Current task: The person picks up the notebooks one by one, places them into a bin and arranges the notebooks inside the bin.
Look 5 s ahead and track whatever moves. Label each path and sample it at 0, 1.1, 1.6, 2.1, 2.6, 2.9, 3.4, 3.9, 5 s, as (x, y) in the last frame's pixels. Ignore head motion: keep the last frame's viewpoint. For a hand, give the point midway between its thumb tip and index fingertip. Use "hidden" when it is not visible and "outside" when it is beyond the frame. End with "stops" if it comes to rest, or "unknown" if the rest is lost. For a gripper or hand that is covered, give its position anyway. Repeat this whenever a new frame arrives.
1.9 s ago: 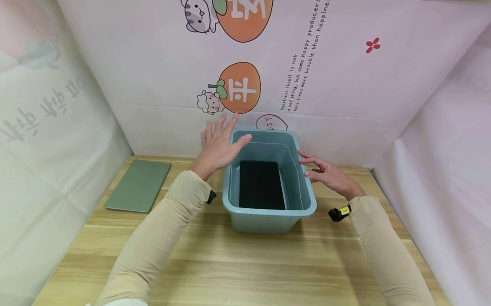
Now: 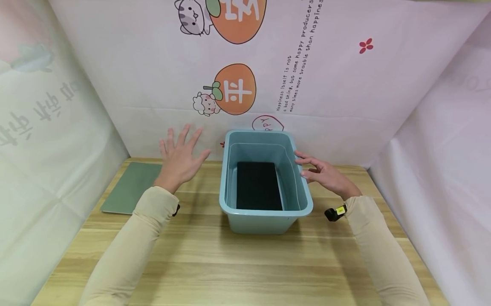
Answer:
left hand: (211, 138) (180, 140) (167, 149) (158, 154) (146, 159) (140, 162) (135, 171) (132, 180) (126, 197)

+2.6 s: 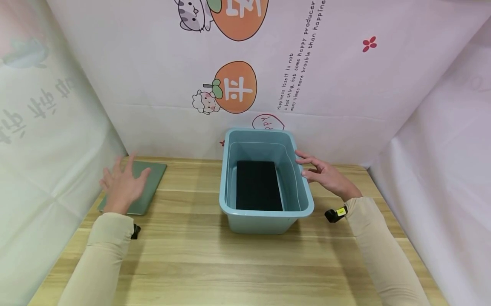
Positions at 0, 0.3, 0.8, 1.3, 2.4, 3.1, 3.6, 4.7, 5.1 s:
green notebook: (135, 188) (135, 188) (135, 188) (135, 188) (137, 186) (135, 185) (136, 183) (139, 180) (140, 173)
left hand: (145, 158) (138, 162) (133, 171) (130, 179) (124, 197) (122, 196) (120, 188) (122, 177) (119, 172)

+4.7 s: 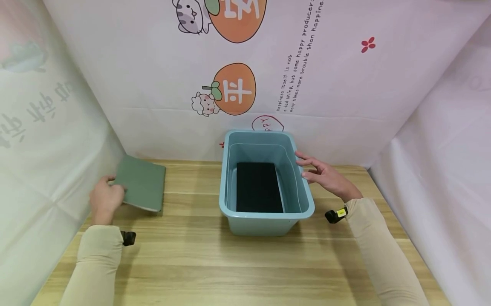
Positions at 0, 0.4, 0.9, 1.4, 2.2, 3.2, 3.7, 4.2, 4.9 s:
green notebook: (138, 183) (138, 175) (136, 162) (140, 157) (157, 150) (176, 145) (189, 142) (201, 137) (214, 138)
left hand: (121, 180) (118, 175) (117, 166) (121, 160) (137, 153) (153, 149) (166, 144) (179, 138) (192, 135)

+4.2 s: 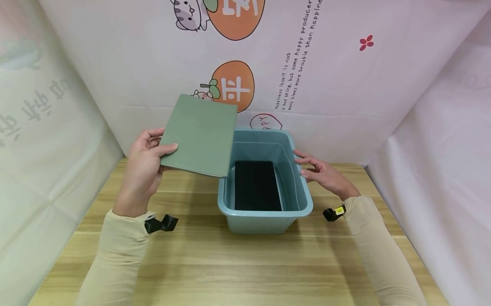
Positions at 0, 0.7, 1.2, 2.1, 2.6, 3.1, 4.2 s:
green notebook: (199, 135) (213, 136) (221, 133) (241, 131) (250, 130) (257, 130) (266, 142)
left hand: (177, 137) (190, 134) (199, 130) (221, 125) (232, 124) (239, 124) (252, 133)

